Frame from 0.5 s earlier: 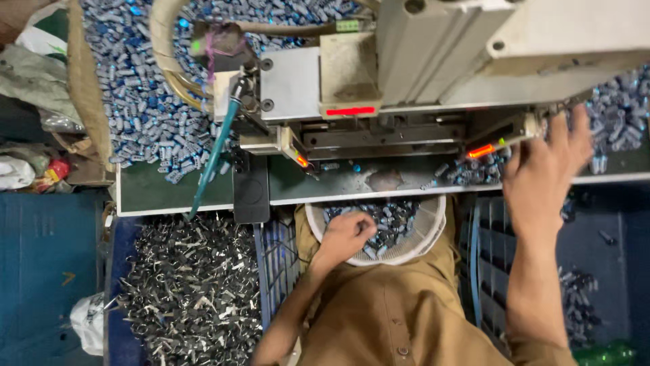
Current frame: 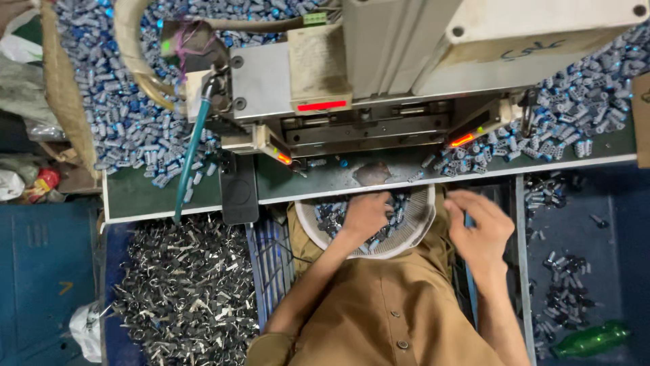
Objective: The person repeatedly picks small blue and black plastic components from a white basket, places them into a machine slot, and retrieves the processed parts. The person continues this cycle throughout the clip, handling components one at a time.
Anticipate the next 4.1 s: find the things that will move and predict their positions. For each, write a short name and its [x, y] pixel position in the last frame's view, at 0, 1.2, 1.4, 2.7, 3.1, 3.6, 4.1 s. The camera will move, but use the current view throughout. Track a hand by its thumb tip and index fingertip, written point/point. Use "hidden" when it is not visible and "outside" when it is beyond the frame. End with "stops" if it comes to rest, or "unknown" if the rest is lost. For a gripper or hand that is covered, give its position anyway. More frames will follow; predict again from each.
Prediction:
small blue and black plastic component: hidden hidden [384, 207] [374, 119] hidden hidden hidden
small blue plastic component: hidden hidden hidden [352, 208] [344, 229] [331, 225] [336, 224]
left hand: [392, 206]/[387, 200] [369, 226]/[364, 203] [375, 214]/[374, 201] [351, 210]/[354, 206] [339, 210]/[350, 221] [333, 208]/[339, 217] [334, 209]/[341, 217]
right hand: [451, 197]/[454, 194] [390, 214]/[388, 208] [386, 210]/[390, 196] [384, 123]/[382, 119] [368, 117]/[354, 105] [511, 129]/[534, 110] [470, 188]/[460, 181]

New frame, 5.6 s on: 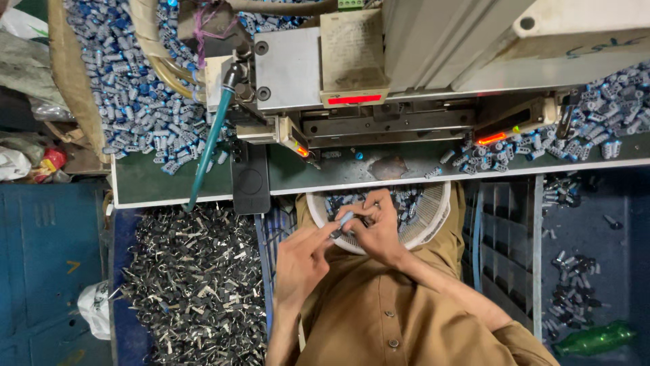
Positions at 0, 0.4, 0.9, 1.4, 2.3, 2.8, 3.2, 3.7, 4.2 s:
small blue plastic component: [345, 219] [417, 179] [416, 139] [390, 106] hidden hidden hidden hidden hidden
small blue plastic component: hidden hidden hidden hidden hidden [434, 187] [418, 210] [405, 198] [464, 192]
left hand: [325, 244]/[335, 225] [221, 276]/[190, 255] [342, 237]/[340, 236] [375, 215]/[372, 210] [339, 230]/[344, 244] [413, 199]/[426, 188] [408, 213]/[408, 205] [379, 219]/[391, 212] [341, 198]/[354, 213]
right hand: [348, 211]/[367, 198] [415, 188]/[417, 166] [413, 144]/[434, 125] [405, 105]/[399, 95] [410, 150]/[400, 139] [451, 193]/[455, 190] [425, 211]/[431, 204] [406, 200]/[414, 193] [462, 196]/[464, 184]

